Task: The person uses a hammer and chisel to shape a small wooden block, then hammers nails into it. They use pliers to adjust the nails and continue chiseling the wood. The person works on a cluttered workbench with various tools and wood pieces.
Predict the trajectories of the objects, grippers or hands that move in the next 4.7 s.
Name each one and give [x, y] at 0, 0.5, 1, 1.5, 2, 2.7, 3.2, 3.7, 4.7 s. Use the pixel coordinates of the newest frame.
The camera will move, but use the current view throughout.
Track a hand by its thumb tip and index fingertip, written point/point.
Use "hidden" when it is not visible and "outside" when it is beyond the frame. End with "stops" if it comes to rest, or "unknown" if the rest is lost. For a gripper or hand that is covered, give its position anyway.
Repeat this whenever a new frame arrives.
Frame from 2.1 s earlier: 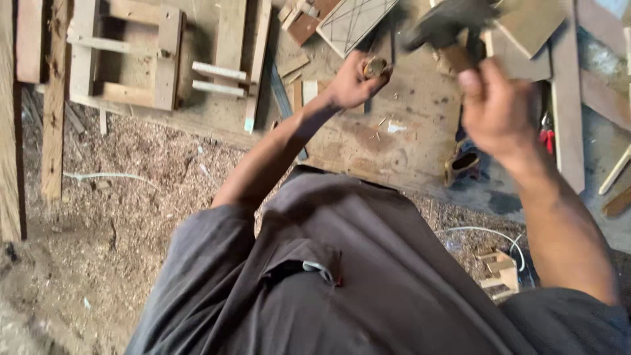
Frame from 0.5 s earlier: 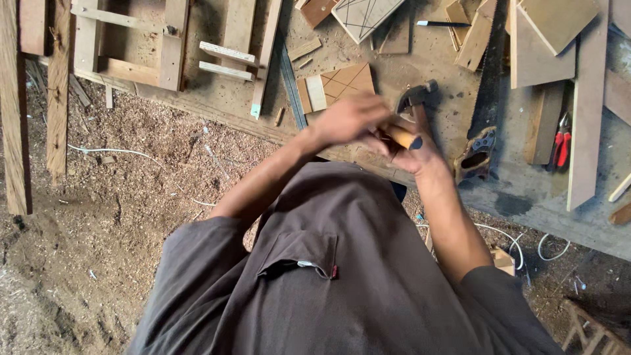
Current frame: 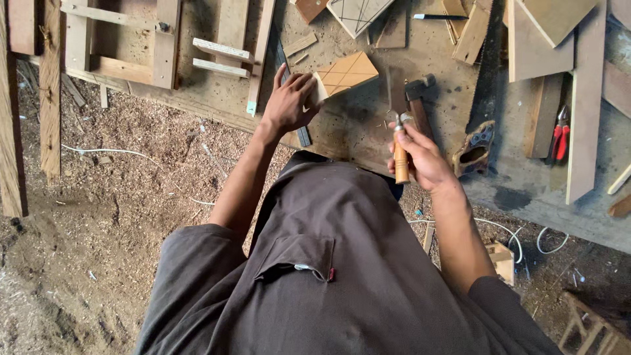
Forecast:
wide chisel with wooden handle: [398, 126] [399, 119] [388, 122] [384, 125] [392, 121] [400, 122] [375, 124] [374, 117] [366, 115]
small wooden block with crossed lines and a pale groove: [342, 76] [336, 69] [332, 69] [329, 68] [332, 76] [326, 87] stops
left hand: [322, 104]/[312, 77] [314, 85]/[309, 76] [316, 84]/[309, 76] [317, 84]/[309, 76] [323, 103]/[311, 78] [309, 79]/[320, 45] [339, 132]/[310, 80] [337, 133]/[316, 80] [335, 135]/[315, 80]
right hand: [403, 134]/[392, 128] [396, 135]/[398, 117] [388, 136]/[391, 118] [385, 136]/[390, 118] [398, 137]/[397, 115] [404, 136]/[408, 120] [384, 135]/[376, 122] [386, 126]/[377, 112] [364, 112]/[379, 105]

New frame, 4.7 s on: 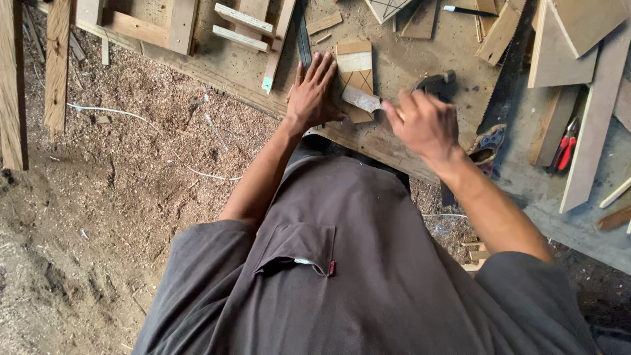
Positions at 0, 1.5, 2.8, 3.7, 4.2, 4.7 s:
claw hammer with wooden handle: [436, 93] [439, 63] [437, 99] [436, 98] [432, 90] [452, 96]
wide chisel with wooden handle: [385, 107] [378, 92] [352, 63] [338, 65] [325, 54] [358, 74]
left hand: [346, 122]/[333, 60] [413, 111]/[415, 99] [395, 76]/[395, 69] [378, 54]/[371, 64] [362, 58]/[361, 58] [396, 69]/[395, 67]
right hand: [385, 104]/[401, 98] [432, 74]/[440, 67] [435, 113]/[435, 112] [428, 116]/[432, 105] [423, 104]/[426, 90] [439, 105]/[443, 90]

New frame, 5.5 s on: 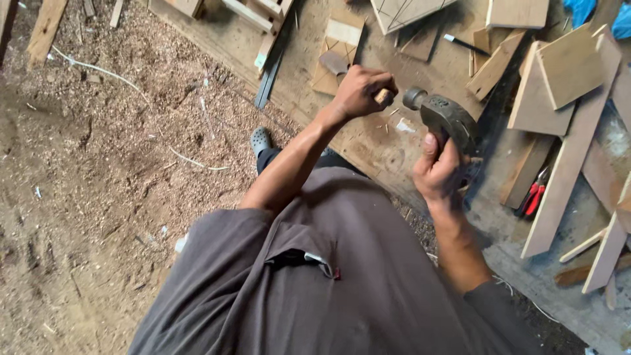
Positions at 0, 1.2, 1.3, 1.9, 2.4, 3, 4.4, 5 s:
claw hammer with wooden handle: [442, 130] [437, 122] [435, 128] [432, 135] [408, 110] [423, 127] [429, 142] [429, 142]
wide chisel with wooden handle: [355, 79] [360, 86] [357, 91] [354, 80] [355, 71] [357, 101] [402, 134] [408, 131]
small wooden block with crossed lines and a pale groove: [337, 53] [337, 53] [337, 53] [337, 53] [337, 53] [337, 53] [337, 53] [359, 101]
left hand: [388, 91]/[391, 89] [398, 104]/[400, 100] [398, 115]/[399, 111] [394, 90]/[391, 87] [389, 89]/[389, 77] [394, 135]/[394, 125] [382, 198]/[398, 175] [342, 133]/[332, 88]
right hand: [426, 137]/[439, 125] [430, 129]/[435, 131] [434, 137]/[440, 129] [429, 140]/[434, 138] [421, 122]/[428, 132] [426, 130]/[431, 130] [403, 146]/[390, 144] [407, 145]/[412, 142]

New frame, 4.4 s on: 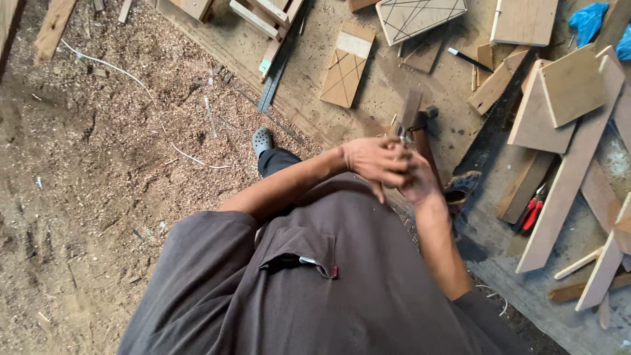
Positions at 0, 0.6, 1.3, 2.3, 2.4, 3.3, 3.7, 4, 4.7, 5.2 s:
claw hammer with wooden handle: [422, 140] [422, 140] [422, 140] [422, 140] [422, 140] [422, 140] [422, 140] [422, 140] [427, 133] [520, 131]
wide chisel with wooden handle: [403, 134] [410, 131] [387, 127] [403, 110] [403, 109] [401, 108] [397, 106] [406, 100] [401, 92] [405, 98]
small wooden block with crossed lines and a pale groove: [347, 65] [364, 98] stops
left hand: [381, 196]/[397, 174] [344, 130]/[336, 85] [345, 128]/[337, 89] [344, 131]/[340, 91] [344, 132]/[340, 91] [344, 132]/[339, 91] [349, 130]/[341, 77] [413, 127]/[426, 88] [440, 90]/[436, 93] [436, 106]/[442, 98]
right hand: [404, 146]/[391, 143] [408, 145]/[413, 142] [391, 141]/[390, 141] [413, 111]/[420, 113] [413, 110]/[420, 101] [425, 125]/[422, 106] [410, 116]/[421, 87] [458, 79]/[479, 47] [417, 149]/[430, 142] [499, 156]/[489, 168]

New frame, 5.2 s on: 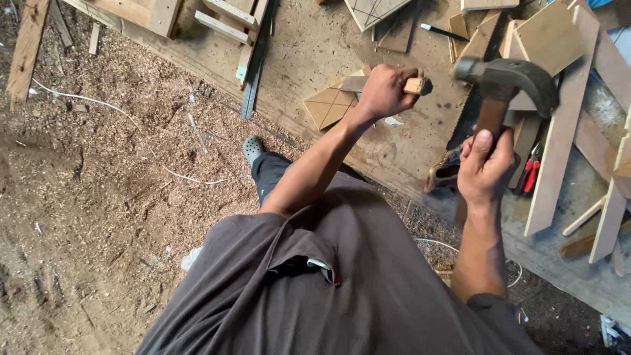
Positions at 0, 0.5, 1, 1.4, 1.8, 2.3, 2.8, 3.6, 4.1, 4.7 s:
claw hammer with wooden handle: [495, 104] [480, 124] [469, 125] [469, 121] [457, 137] [451, 131] [453, 132] [471, 136] [422, 133] [412, 120]
wide chisel with wooden handle: [383, 86] [385, 90] [387, 100] [386, 104] [383, 97] [380, 95] [388, 92] [376, 110] [368, 129] [369, 126]
left hand: [415, 89]/[419, 79] [418, 100]/[418, 92] [420, 116]/[424, 108] [418, 121]/[421, 111] [418, 108]/[419, 101] [419, 107]/[418, 99] [419, 107]/[422, 98] [412, 141]/[409, 134] [383, 161]/[380, 156] [381, 170]/[387, 161]
right hand: [484, 129]/[477, 143] [474, 142]/[471, 154] [467, 148]/[463, 159] [458, 144]/[451, 143] [453, 156]/[461, 159] [446, 159]/[446, 165] [450, 159]/[454, 166] [458, 154]/[454, 163] [418, 145]/[429, 147] [409, 135]/[416, 140]

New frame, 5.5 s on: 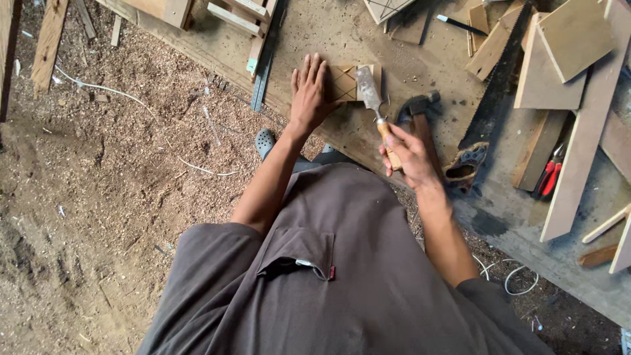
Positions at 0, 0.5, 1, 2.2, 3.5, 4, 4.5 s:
claw hammer with wooden handle: [421, 122] [421, 122] [421, 122] [426, 125] [486, 211] [446, 123] [434, 103]
wide chisel with wooden handle: [380, 116] [376, 113] [378, 107] [377, 97] [365, 87] [364, 95] [373, 123]
left hand: [342, 104]/[321, 59] [342, 105]/[321, 60] [358, 116]/[349, 63] [403, 129]/[408, 120] [391, 111]/[394, 109] [385, 135]/[391, 126] [395, 162]/[395, 140]
right hand: [388, 137]/[379, 124] [385, 132]/[378, 119] [416, 99]/[403, 99] [419, 140]/[430, 139] [441, 189]/[448, 179] [432, 138]/[443, 142] [418, 126]/[439, 112]

